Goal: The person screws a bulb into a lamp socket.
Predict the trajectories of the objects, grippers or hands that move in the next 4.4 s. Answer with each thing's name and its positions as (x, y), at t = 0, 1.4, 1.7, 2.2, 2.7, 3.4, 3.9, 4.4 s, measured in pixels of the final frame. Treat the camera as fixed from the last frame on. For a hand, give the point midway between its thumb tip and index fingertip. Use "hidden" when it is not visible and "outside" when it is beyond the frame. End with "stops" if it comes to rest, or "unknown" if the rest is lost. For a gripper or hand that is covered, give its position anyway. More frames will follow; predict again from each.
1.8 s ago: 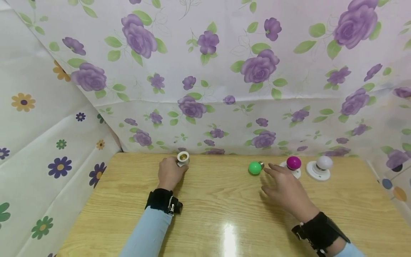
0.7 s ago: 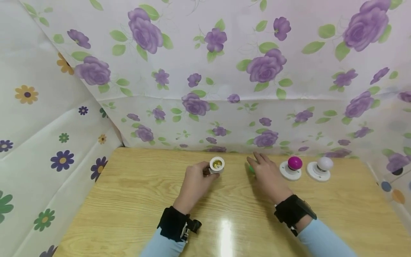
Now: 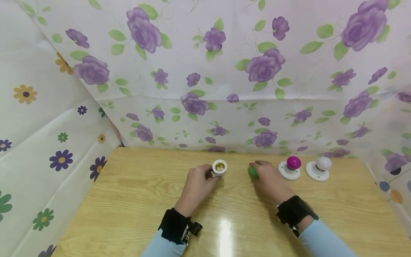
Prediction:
white lamp socket: (218, 168) (226, 171) (225, 172) (226, 174) stops
green light bulb: (253, 171) (237, 163) (234, 166) stops
left hand: (217, 173) (226, 174) stops
right hand: (250, 169) (232, 160) (228, 164) stops

